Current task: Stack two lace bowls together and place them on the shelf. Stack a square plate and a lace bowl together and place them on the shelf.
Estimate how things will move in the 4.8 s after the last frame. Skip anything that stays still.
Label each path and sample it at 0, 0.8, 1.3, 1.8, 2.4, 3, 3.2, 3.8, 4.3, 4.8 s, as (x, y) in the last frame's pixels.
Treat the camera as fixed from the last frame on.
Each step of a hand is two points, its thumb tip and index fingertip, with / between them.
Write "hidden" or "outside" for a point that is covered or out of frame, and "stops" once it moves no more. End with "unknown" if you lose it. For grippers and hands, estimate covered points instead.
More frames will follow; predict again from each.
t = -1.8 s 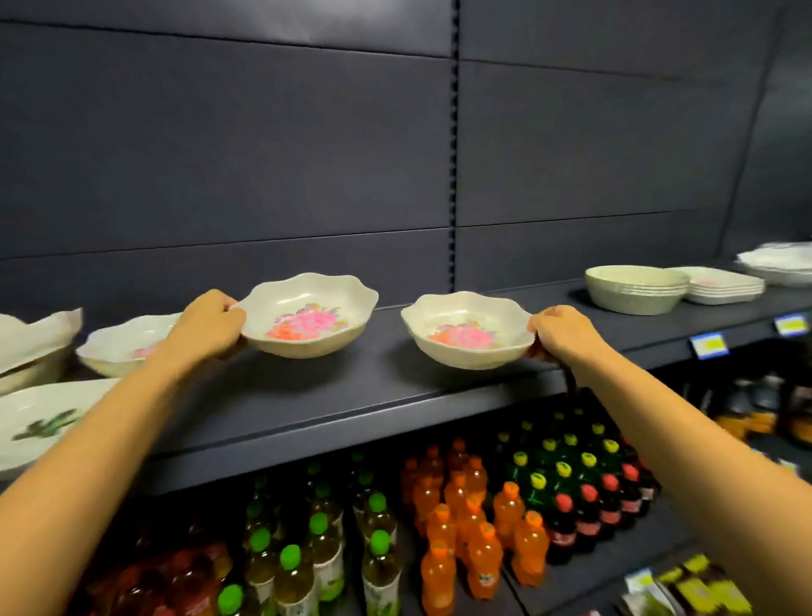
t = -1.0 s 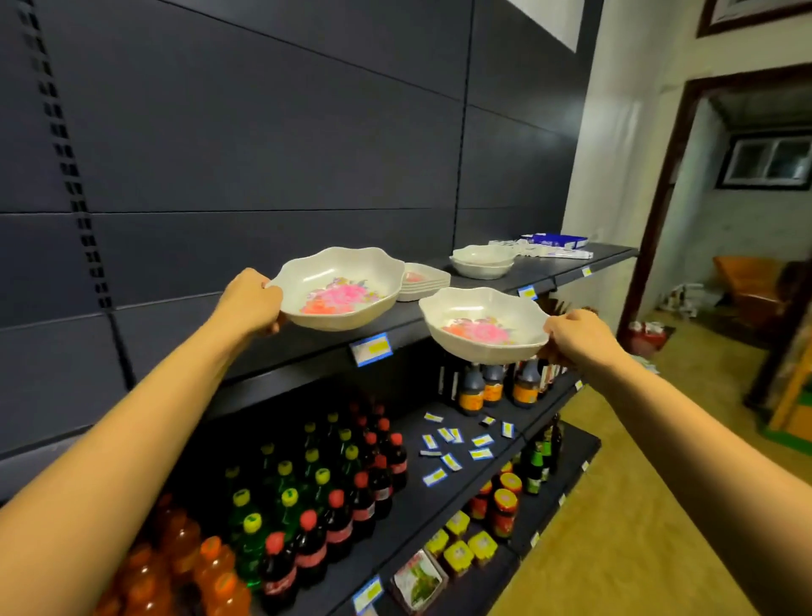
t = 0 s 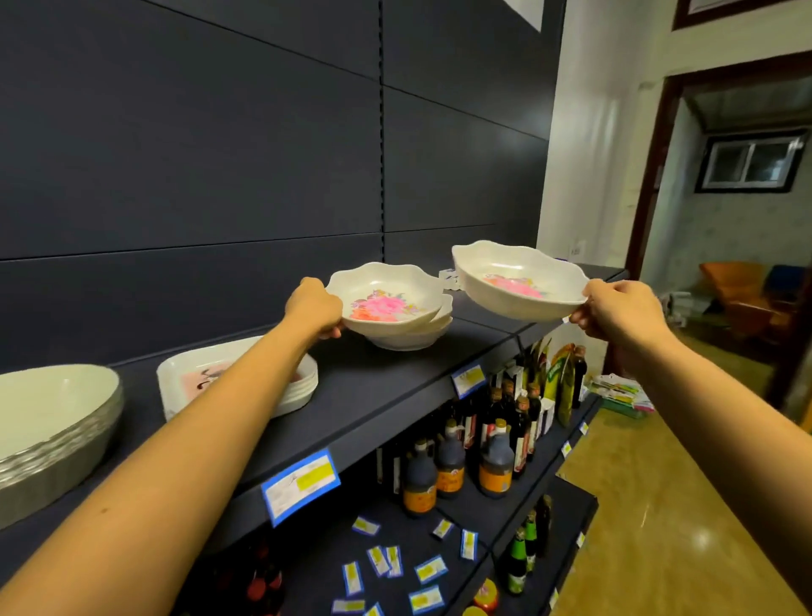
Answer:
white lace bowl with pink flowers: (386, 298) (399, 324) (399, 324) hidden hidden hidden hidden hidden hidden hidden
white lace bowl with pink flowers: (518, 281) (415, 286) (400, 306) stops
left hand: (323, 312)/(328, 314) (353, 291)/(344, 294) (305, 280)/(282, 277) outside unknown
right hand: (590, 288)/(572, 306) (460, 271)/(453, 289) (403, 257)/(397, 250) (161, 359)/(106, 329) unknown

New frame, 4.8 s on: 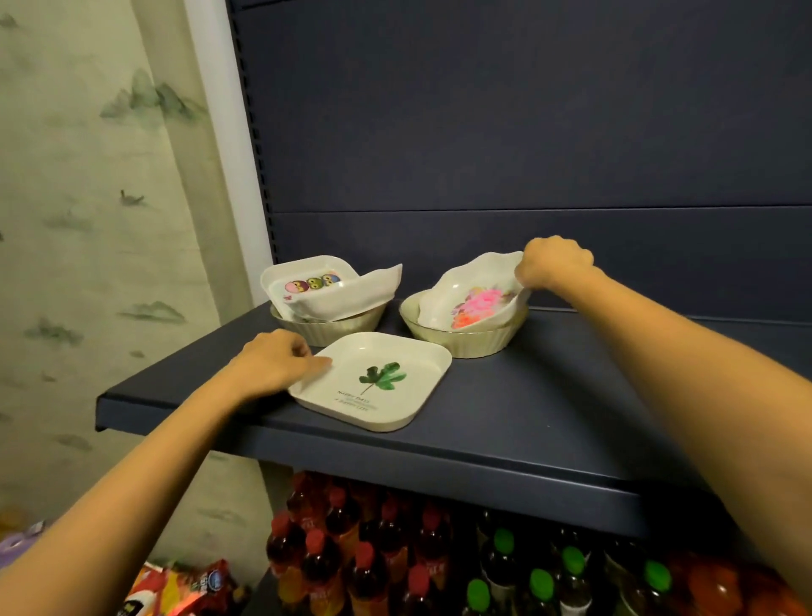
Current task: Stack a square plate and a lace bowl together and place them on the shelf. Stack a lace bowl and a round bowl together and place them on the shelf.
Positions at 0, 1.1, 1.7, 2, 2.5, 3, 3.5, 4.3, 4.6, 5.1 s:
square plate with green leaf: (373, 378) outside outside outside outside outside outside stops
white lace bowl with pink flowers: (475, 295) outside hidden hidden hidden hidden hidden hidden hidden hidden
left hand: (331, 357)/(312, 372) (802, 315)/(780, 336) outside outside outside outside outside unknown
right hand: (529, 265)/(535, 265) outside unknown

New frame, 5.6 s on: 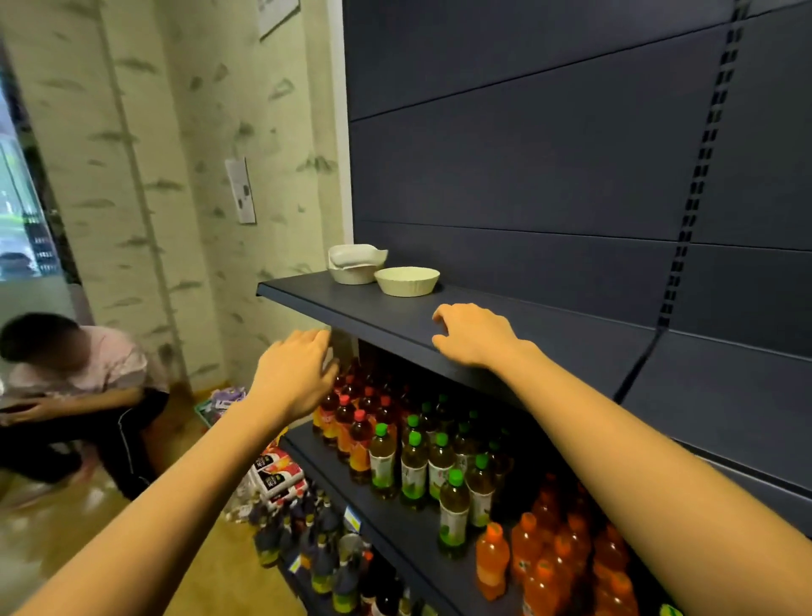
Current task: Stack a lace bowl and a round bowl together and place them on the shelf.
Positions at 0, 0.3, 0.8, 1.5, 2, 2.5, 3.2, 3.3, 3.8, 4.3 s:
pale green ribbed round bowl: (407, 281) (407, 281) (407, 281) (433, 270) (449, 272) (566, 319) outside outside outside outside
white lace bowl with pink flowers: (358, 258) (358, 258) (358, 258) (355, 258) (366, 233) (475, 261) (724, 311) (760, 296) outside outside
left hand: (339, 352)/(327, 339) (323, 321)/(315, 316) (328, 275)/(322, 280) (335, 250)/(329, 264) (340, 237)/(337, 245) (441, 258)/(435, 272) (645, 294)/(637, 321) (675, 283)/(665, 311) (793, 253)/(789, 284) outside
right hand: (435, 331)/(436, 314) (410, 303)/(414, 295) (429, 270)/(431, 283) (450, 262)/(452, 278) (465, 260)/(465, 278) (609, 318)/(590, 343) outside outside outside outside

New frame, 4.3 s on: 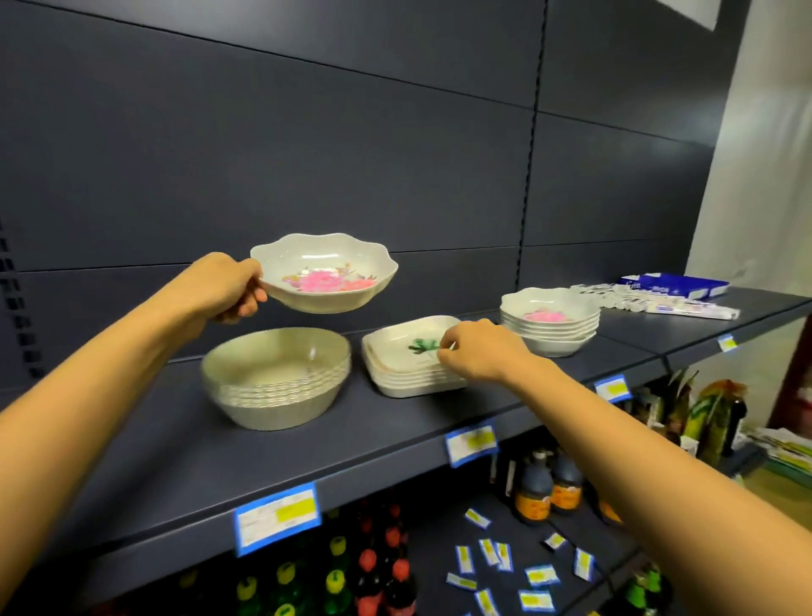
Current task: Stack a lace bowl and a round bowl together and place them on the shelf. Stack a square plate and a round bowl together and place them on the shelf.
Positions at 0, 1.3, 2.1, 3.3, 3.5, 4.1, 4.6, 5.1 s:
white lace bowl with pink flowers: (324, 272) (547, 302) stops
left hand: (255, 269)/(264, 301) (518, 298)/(524, 319) (438, 349)/(395, 356) unknown
right hand: (442, 347)/(441, 348) (632, 300)/(620, 308) (492, 337)/(460, 330) unknown

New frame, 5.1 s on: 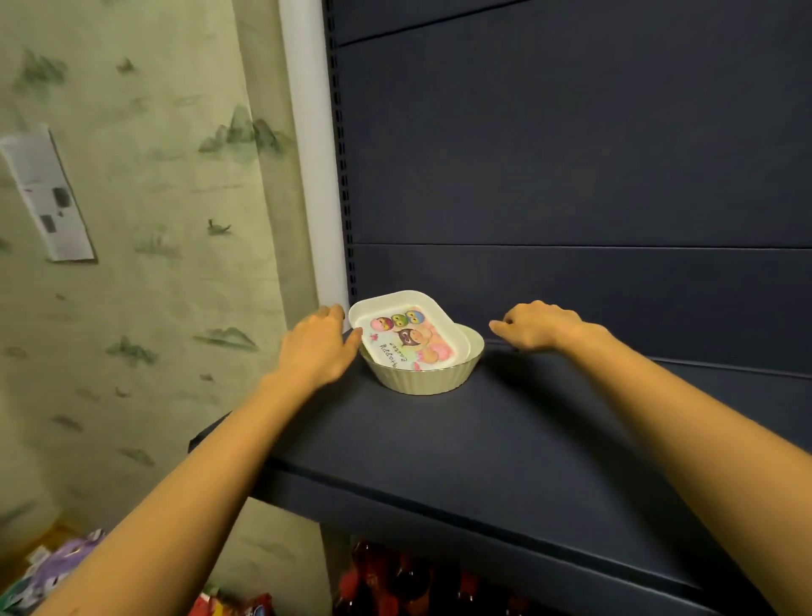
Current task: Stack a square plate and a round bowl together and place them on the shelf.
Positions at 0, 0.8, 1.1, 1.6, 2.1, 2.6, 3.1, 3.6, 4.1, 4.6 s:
square plate with cartoon print: (407, 333) (381, 269) (431, 261) outside hidden hidden hidden hidden hidden hidden
pale green ribbed round bowl: (425, 371) (417, 350) (518, 359) outside hidden hidden hidden hidden hidden hidden
left hand: (359, 323)/(337, 315) (351, 261)/(335, 284) (393, 263)/(384, 284) (752, 316)/(724, 344) outside unknown
right hand: (491, 318)/(506, 331) (470, 357)/(465, 368) (607, 377)/(586, 387) unknown

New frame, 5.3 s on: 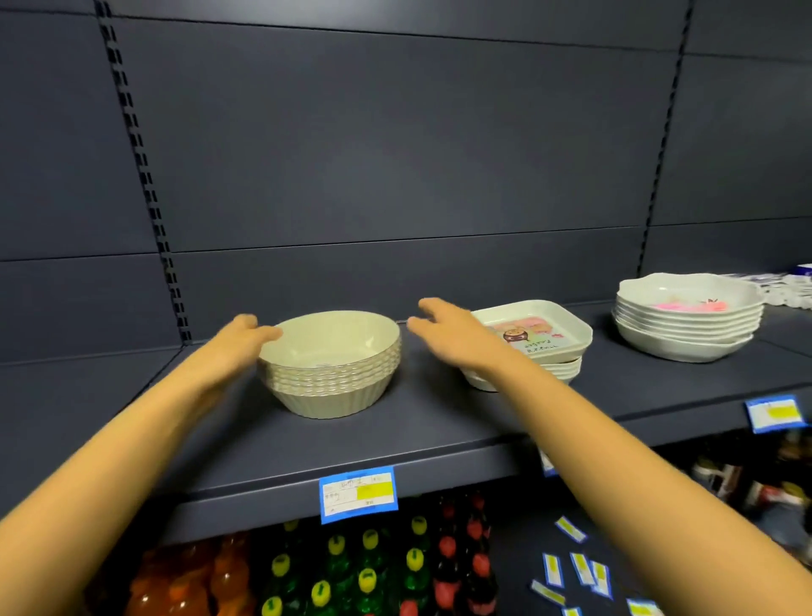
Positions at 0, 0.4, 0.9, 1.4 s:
square plate with cartoon print: (528, 331) (528, 331) (520, 335) (507, 333)
left hand: (282, 328)/(286, 335) (461, 308)/(443, 293) (470, 364)/(477, 352) (582, 294)/(553, 271)
right hand: (412, 315)/(415, 328) (568, 321)/(561, 314) (558, 346)/(532, 346) (692, 264)/(672, 247)

